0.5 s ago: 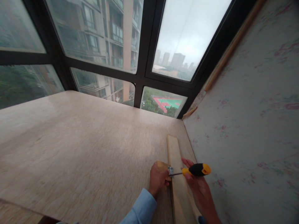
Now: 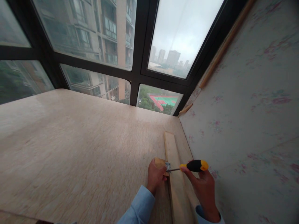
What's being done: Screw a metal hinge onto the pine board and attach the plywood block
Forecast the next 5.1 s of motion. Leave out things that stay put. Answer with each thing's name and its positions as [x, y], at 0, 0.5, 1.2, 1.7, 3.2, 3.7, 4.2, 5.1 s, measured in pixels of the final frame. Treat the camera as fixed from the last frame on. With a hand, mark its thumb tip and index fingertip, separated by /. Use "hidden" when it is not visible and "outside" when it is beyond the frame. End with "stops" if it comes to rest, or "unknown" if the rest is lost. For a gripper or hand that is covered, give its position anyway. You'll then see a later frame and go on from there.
yellow and black screwdriver: [188, 167] [195, 156] [191, 155] [186, 155] [179, 154] [179, 150] [183, 153] [182, 153]
right hand: [183, 167]/[189, 165] [192, 157]/[198, 147] [190, 156]/[193, 146] [184, 156]/[187, 146] [178, 157]/[184, 141] [179, 153]/[182, 140] [181, 153]/[190, 140] [183, 154]/[191, 141]

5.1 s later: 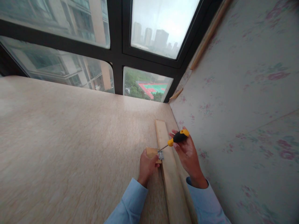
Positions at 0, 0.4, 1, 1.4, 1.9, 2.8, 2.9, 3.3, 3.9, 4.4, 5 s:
yellow and black screwdriver: [174, 141] [175, 141] [175, 144] [176, 142] [174, 143] [181, 148] [182, 149] [181, 152] [181, 156] stops
small plywood block: [153, 154] [153, 154] [153, 154] [153, 155] [153, 154] [153, 155] [153, 155] [157, 152] [169, 155] [169, 155] [154, 156]
left hand: [159, 155]/[154, 151] [159, 154]/[154, 151] [159, 155]/[154, 151] [158, 155]/[154, 151] [158, 155]/[155, 151] [156, 152]/[152, 150] [155, 153]/[152, 151] [161, 158]/[159, 149] [166, 169]/[169, 158] [161, 163]/[162, 162] [150, 151]/[150, 149]
right hand: [175, 142]/[182, 128] [174, 145]/[185, 128] [174, 145]/[178, 134] [175, 144]/[180, 132] [173, 144]/[177, 134] [178, 147]/[178, 145] [178, 149]/[178, 146] [178, 151]/[178, 145] [180, 159]/[182, 150] [170, 162]/[172, 150] [165, 171]/[164, 155]

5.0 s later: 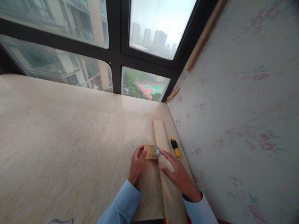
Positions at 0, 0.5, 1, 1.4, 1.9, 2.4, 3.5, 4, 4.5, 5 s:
small plywood block: [150, 152] [150, 152] [152, 153] [151, 153] [127, 148] [124, 152] [149, 144] stops
long pine board: [166, 166] [166, 166] [166, 170] [165, 171] [140, 167] [137, 167] [162, 156] [161, 156] [161, 157] [159, 158]
small metal hinge: [157, 151] [157, 152] [157, 152] [157, 151] [137, 145] [134, 148] [154, 145] stops
left hand: [147, 147]/[147, 146] [145, 152]/[141, 144] [152, 163]/[149, 146] [151, 161]/[145, 143] [124, 151]/[118, 140] [125, 152]/[123, 144] [151, 143]/[150, 140] [151, 145]/[151, 141] stops
right hand: [161, 165]/[160, 151] [159, 177]/[170, 159] [161, 172]/[172, 158] [162, 171]/[174, 157] [145, 166]/[157, 149] [142, 168]/[153, 151] [157, 164]/[170, 152] [156, 164]/[169, 153] [157, 162]/[166, 152] [155, 147]/[151, 145]

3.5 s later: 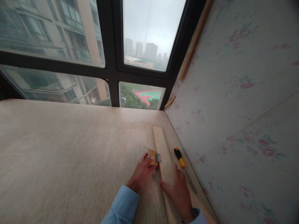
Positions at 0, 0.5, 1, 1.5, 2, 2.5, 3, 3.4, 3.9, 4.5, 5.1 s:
right hand: [164, 179]/[175, 163] [162, 179]/[174, 165] [163, 176]/[171, 164] [159, 160]/[154, 158] [156, 157]/[153, 154] [156, 153]/[153, 155] [157, 155]/[154, 155] [157, 153]/[156, 156] [159, 154]/[157, 156] stops

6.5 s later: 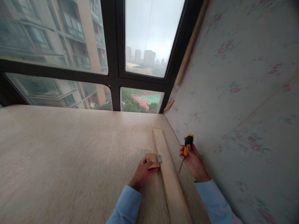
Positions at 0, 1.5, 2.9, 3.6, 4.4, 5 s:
yellow and black screwdriver: [186, 151] [169, 143] stops
right hand: [188, 144]/[185, 141] [169, 143]/[171, 140] [165, 143]/[169, 139] [162, 146]/[168, 139] [163, 145]/[168, 138] [162, 145]/[167, 140]

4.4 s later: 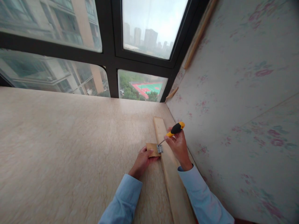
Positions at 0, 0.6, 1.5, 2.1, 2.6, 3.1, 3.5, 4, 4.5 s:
yellow and black screwdriver: [171, 133] [171, 133] [166, 141] [160, 141] stops
right hand: [166, 136]/[171, 128] [165, 135]/[169, 130] [161, 143]/[164, 145] [159, 145]/[160, 148] [159, 147]/[160, 147] [160, 147]/[159, 147] [159, 147]/[159, 147] stops

